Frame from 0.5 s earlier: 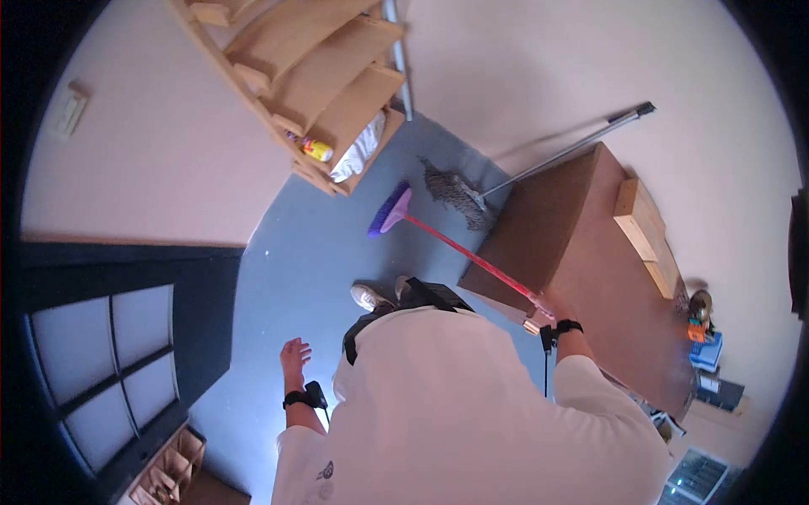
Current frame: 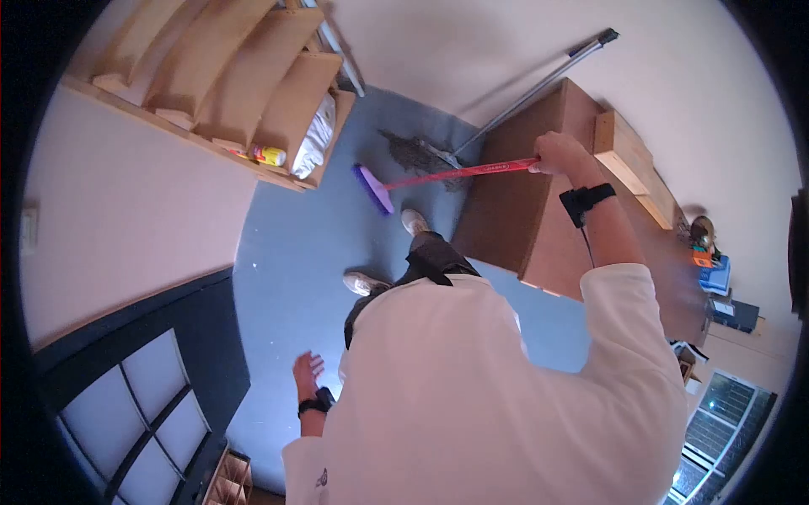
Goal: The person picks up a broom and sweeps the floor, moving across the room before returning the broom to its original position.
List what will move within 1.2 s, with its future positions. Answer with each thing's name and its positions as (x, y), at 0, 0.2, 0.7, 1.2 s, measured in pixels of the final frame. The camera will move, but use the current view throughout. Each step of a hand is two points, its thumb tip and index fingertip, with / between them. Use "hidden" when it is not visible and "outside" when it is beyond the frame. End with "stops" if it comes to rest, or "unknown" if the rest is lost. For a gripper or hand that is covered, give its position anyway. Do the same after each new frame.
purple broom with red handle: (445, 175) (460, 134) (457, 78) (437, 108)
left hand: (306, 353)/(309, 351) (323, 371)/(324, 370) (386, 375)/(384, 374) (401, 386)/(398, 385)
right hand: (535, 169)/(545, 160) (529, 101)/(532, 91) (508, 19)/(508, 15) (445, 91)/(444, 84)

